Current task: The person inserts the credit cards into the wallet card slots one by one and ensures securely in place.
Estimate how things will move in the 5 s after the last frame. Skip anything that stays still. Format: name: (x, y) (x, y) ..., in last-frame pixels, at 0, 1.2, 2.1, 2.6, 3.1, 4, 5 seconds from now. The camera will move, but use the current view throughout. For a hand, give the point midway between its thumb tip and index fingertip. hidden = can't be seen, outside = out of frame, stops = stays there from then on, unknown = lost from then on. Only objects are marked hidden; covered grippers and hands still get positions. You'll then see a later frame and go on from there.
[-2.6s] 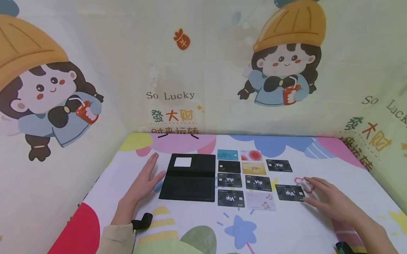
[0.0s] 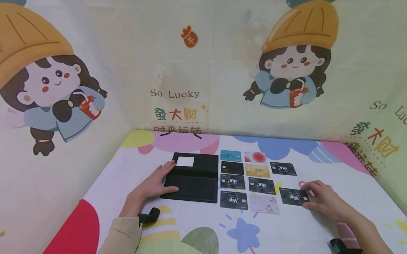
black VIP card: (294, 197) (296, 196) (291, 189) (281, 183) (266, 180) (243, 183) (228, 184)
right hand: (304, 200) (305, 200) (301, 195) (291, 189) (275, 184) (251, 187) (234, 187)

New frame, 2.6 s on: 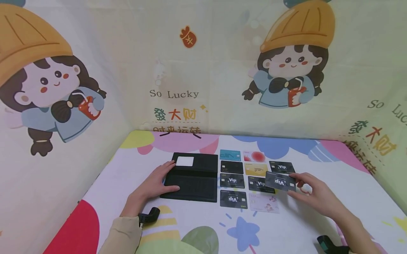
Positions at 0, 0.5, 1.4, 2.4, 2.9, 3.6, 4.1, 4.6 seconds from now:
black VIP card: (280, 181) (265, 178) (243, 182) (227, 183) (225, 185) stops
right hand: (291, 187) (275, 183) (250, 186) (233, 186) (231, 188) stops

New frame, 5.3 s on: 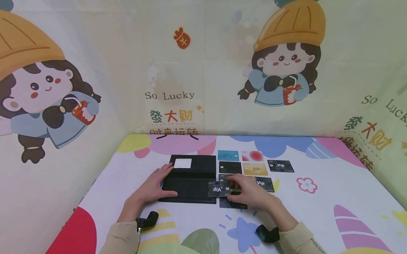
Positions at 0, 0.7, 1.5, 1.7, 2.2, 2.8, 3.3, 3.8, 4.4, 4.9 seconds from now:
right hand: (226, 192) (227, 192) (219, 192) (217, 193) (214, 193) (213, 193) (212, 193) (212, 193) (222, 190) (236, 190)

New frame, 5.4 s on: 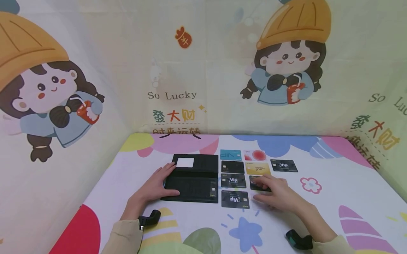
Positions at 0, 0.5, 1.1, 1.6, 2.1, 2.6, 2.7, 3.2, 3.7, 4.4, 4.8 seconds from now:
pale pink floral card: (259, 202) (259, 202) (259, 202) (267, 201) (267, 202) (267, 202) (267, 202) (267, 203) (267, 203) (266, 199) (265, 197)
right hand: (253, 193) (267, 198) (273, 204) (274, 206) (275, 206) (274, 206) (274, 206) (274, 207) (275, 207) (274, 202) (273, 199)

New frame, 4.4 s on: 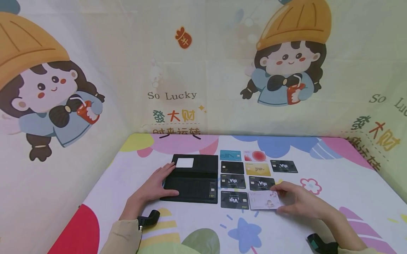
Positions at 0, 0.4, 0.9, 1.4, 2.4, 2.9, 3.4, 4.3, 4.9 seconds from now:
pale pink floral card: (265, 200) (263, 197) (262, 194) (258, 192) (250, 188) (246, 187) (240, 186) (230, 185) (223, 187)
right hand: (273, 203) (273, 200) (270, 197) (268, 194) (260, 192) (255, 190) (249, 189) (239, 189) (232, 189)

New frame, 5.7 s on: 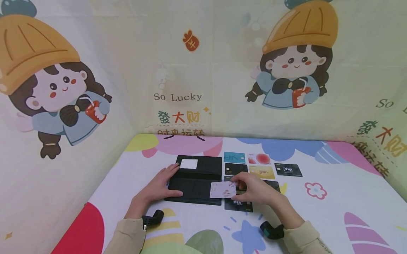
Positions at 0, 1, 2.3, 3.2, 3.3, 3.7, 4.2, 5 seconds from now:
pale pink floral card: (223, 189) (222, 190) (221, 190) (220, 189) (220, 190) (218, 190) (217, 190) (215, 191)
right hand: (231, 193) (229, 195) (230, 194) (229, 193) (228, 193) (224, 194) (221, 195) (217, 195)

